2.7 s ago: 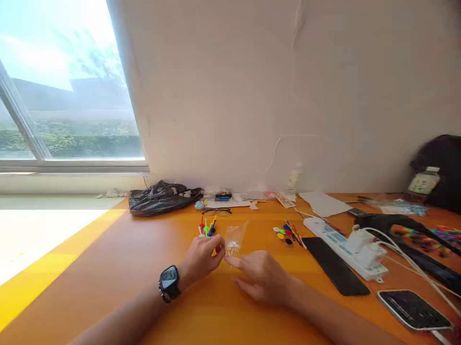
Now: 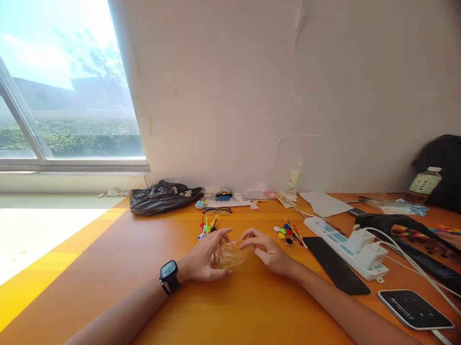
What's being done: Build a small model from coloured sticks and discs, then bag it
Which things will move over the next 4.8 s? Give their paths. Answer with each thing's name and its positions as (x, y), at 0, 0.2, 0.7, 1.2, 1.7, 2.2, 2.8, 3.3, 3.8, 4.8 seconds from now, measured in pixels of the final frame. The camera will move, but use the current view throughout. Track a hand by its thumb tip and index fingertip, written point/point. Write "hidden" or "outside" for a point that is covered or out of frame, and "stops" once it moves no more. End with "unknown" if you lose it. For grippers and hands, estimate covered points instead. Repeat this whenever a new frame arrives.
clear plastic bag: (229, 255) (234, 262) (243, 281) (232, 257) (230, 251) (225, 246) (224, 244) (230, 257) (236, 270) (236, 266)
blue stick with disc: hidden hidden (210, 235) (224, 219) (243, 198) (238, 206) (238, 226) (220, 260) hidden hidden
black stick with disc: (213, 229) (213, 229) (213, 229) (213, 229) (213, 229) (213, 229) (213, 229) (213, 229) (213, 229) (245, 204)
left hand: (228, 272)/(232, 231) (232, 279)/(237, 239) (241, 305)/(251, 257) (237, 277)/(238, 237) (233, 270)/(231, 233) (233, 263)/(227, 230) (231, 258)/(226, 229) (232, 272)/(233, 237) (236, 302)/(245, 251) (236, 290)/(242, 248)
right hand: (255, 250)/(244, 248) (259, 240)/(252, 232) (226, 242)/(222, 232) (225, 243)/(224, 240) (247, 188)/(247, 190) (249, 198)/(244, 196) (246, 223)/(238, 220) (238, 209)/(232, 207) unknown

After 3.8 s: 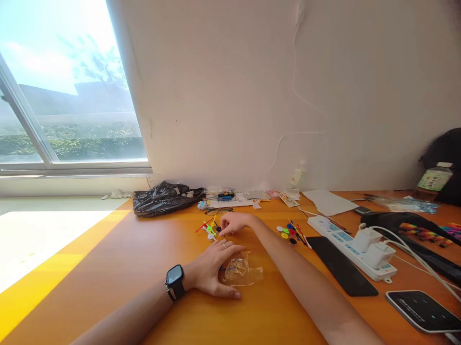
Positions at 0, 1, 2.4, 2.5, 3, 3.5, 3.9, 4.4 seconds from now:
clear plastic bag: (239, 270) (239, 267) (228, 246) (230, 251) (239, 271) (239, 270) (237, 260) (225, 240)
blue stick with disc: hidden hidden (216, 256) (218, 259) (225, 272) (225, 269) (221, 260) (215, 249)
black stick with disc: (218, 229) (247, 204) (219, 250) (222, 254) hidden hidden hidden hidden
white stick with disc: (211, 236) (211, 236) (211, 236) (211, 236) (211, 236) (216, 236) (220, 210) (229, 215)
left hand: (239, 303)/(248, 251) (239, 291)/(245, 248) (231, 262)/(230, 229) (233, 266)/(233, 232) (238, 298)/(247, 251) (238, 298)/(248, 252) (232, 282)/(241, 243) (230, 255)/(230, 226)

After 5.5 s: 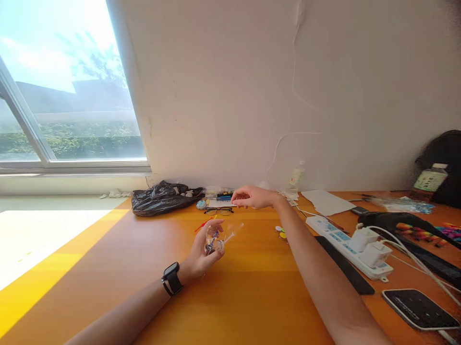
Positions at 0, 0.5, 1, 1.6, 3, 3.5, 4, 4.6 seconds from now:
clear plastic bag: (220, 240) (212, 232) (216, 231) (228, 226) (231, 249) (231, 247) stops
blue stick with disc: (209, 247) (206, 244) (214, 240) (224, 237) (229, 250) stops
black stick with disc: (214, 246) (214, 241) (215, 236) (230, 236) (233, 246) stops
white stick with disc: (215, 242) (218, 243) (221, 244) (231, 236) (229, 261) stops
green stick with disc: (208, 229) (208, 229) (208, 229) (208, 229) (208, 229) (214, 225) (233, 214) (234, 211)
left hand: (224, 248)/(222, 223) (222, 240)/(209, 213) (231, 249)/(216, 215) (231, 249)/(222, 220) (235, 293)/(241, 238) (234, 295)/(242, 240) (235, 295)/(242, 241) (234, 296)/(243, 244)
right hand: (234, 205)/(234, 206) (221, 200)/(219, 200) (227, 214)/(213, 204) (230, 195)/(223, 193) unknown

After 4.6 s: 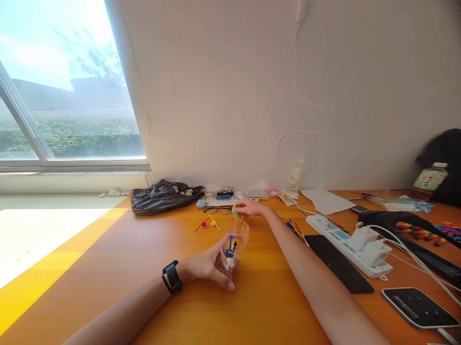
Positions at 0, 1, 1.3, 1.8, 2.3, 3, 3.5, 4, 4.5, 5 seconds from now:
clear plastic bag: (234, 244) (234, 242) (233, 239) (232, 234) (229, 231) (230, 230) (231, 232) (231, 239) (233, 243) (227, 228)
blue stick with disc: (229, 252) (228, 247) (227, 246) (225, 243) (222, 239) (222, 240) (223, 240) (223, 247) (225, 247) (218, 235)
black stick with disc: (235, 244) (234, 241) (234, 239) (231, 236) (228, 232) (228, 232) hidden hidden hidden hidden
white stick with disc: (230, 262) (231, 256) (232, 255) (231, 248) (229, 244) (229, 245) (231, 247) (228, 253) (230, 253) hidden
green stick with disc: (234, 210) (267, 163) (256, 163) (246, 174) (242, 194) (232, 211) (232, 237) (232, 243) (234, 244) (225, 232)
yellow stick with disc: (214, 222) (214, 222) (214, 222) (214, 222) (214, 222) (214, 222) (214, 222) (214, 222) (214, 222) (228, 189)
left hand: (234, 295)/(243, 243) (235, 282)/(239, 236) (237, 279)/(239, 235) (237, 268)/(235, 229) (236, 259)/(230, 228) (236, 259)/(231, 226) (237, 261)/(233, 230) (236, 277)/(236, 232) (237, 277)/(238, 231) (234, 252)/(224, 223)
right hand: (233, 212)/(236, 214) (264, 165)/(258, 161) (252, 172)/(243, 162) (249, 181)/(246, 185) (246, 185)/(246, 188) (240, 201)/(234, 203) (239, 205)/(235, 207) (229, 191)/(227, 195) (217, 229)/(222, 230) (236, 189)/(236, 192)

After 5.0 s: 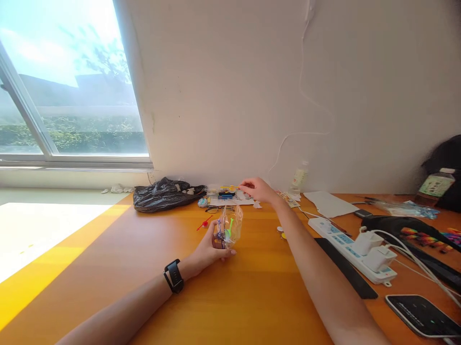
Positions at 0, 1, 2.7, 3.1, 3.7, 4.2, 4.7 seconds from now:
clear plastic bag: (229, 228) (229, 229) (237, 242) (236, 228) (233, 224) (231, 221) (225, 217)
green stick with disc: (228, 232) (229, 231) (235, 242) (232, 235) (229, 231) (228, 229) (226, 220)
yellow stick with disc: (232, 189) (232, 226) (239, 249) (238, 234) (235, 224) (232, 222) (230, 213)
red stick with disc: (205, 223) (205, 223) (204, 225) (233, 193) (241, 199) (232, 217) (225, 212)
left hand: (236, 252)/(227, 223) (236, 252)/(226, 220) (239, 268)/(239, 232) (236, 253)/(230, 225) (234, 247)/(226, 224) (233, 242)/(226, 223) (227, 233)/(221, 219)
right hand: (240, 189)/(239, 192) (239, 202)/(239, 205) (217, 232)/(211, 231) (243, 193)/(238, 193) (254, 192)/(247, 197) (244, 199)/(239, 202) (238, 205)/(239, 208)

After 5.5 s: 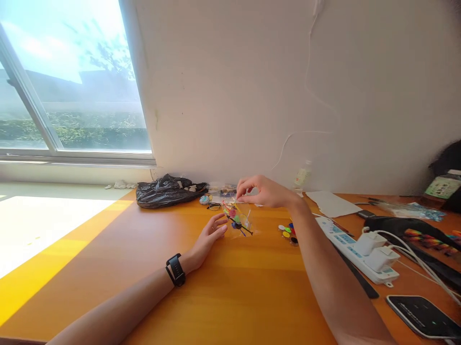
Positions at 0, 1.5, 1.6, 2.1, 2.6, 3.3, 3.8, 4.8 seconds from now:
clear plastic bag: (237, 218) (232, 223) (231, 222) (231, 222) (226, 232) (227, 212) (228, 213) (237, 251)
blue stick with disc: (236, 225) (224, 225) (224, 225) (223, 227) (219, 240) (220, 216) (222, 218) (230, 252)
black stick with disc: (241, 226) (230, 229) (230, 229) (231, 231) (223, 240) (225, 217) (227, 219) (235, 252)
green stick with disc: (237, 218) (231, 224) (230, 224) (231, 225) (226, 236) (228, 216) (230, 219) (239, 251)
yellow stick with disc: (241, 213) hidden hidden (235, 217) (231, 226) (233, 209) (235, 209) (242, 245)
red stick with disc: (232, 212) (228, 215) (228, 215) (227, 218) (222, 224) (224, 209) (228, 211) (235, 242)
left hand: (226, 225)/(228, 216) (231, 229)/(231, 223) (231, 230)/(230, 222) (229, 230)/(229, 220) (222, 224)/(226, 218) (204, 215)/(218, 214) (209, 215)/(219, 215) (230, 227)/(229, 236)
right hand: (241, 202)/(239, 205) (228, 211)/(230, 210) (229, 211)/(231, 211) (228, 210)/(230, 211) (229, 212)/(232, 214) (233, 196)/(234, 200) (233, 198)/(233, 202) (247, 228)/(246, 234)

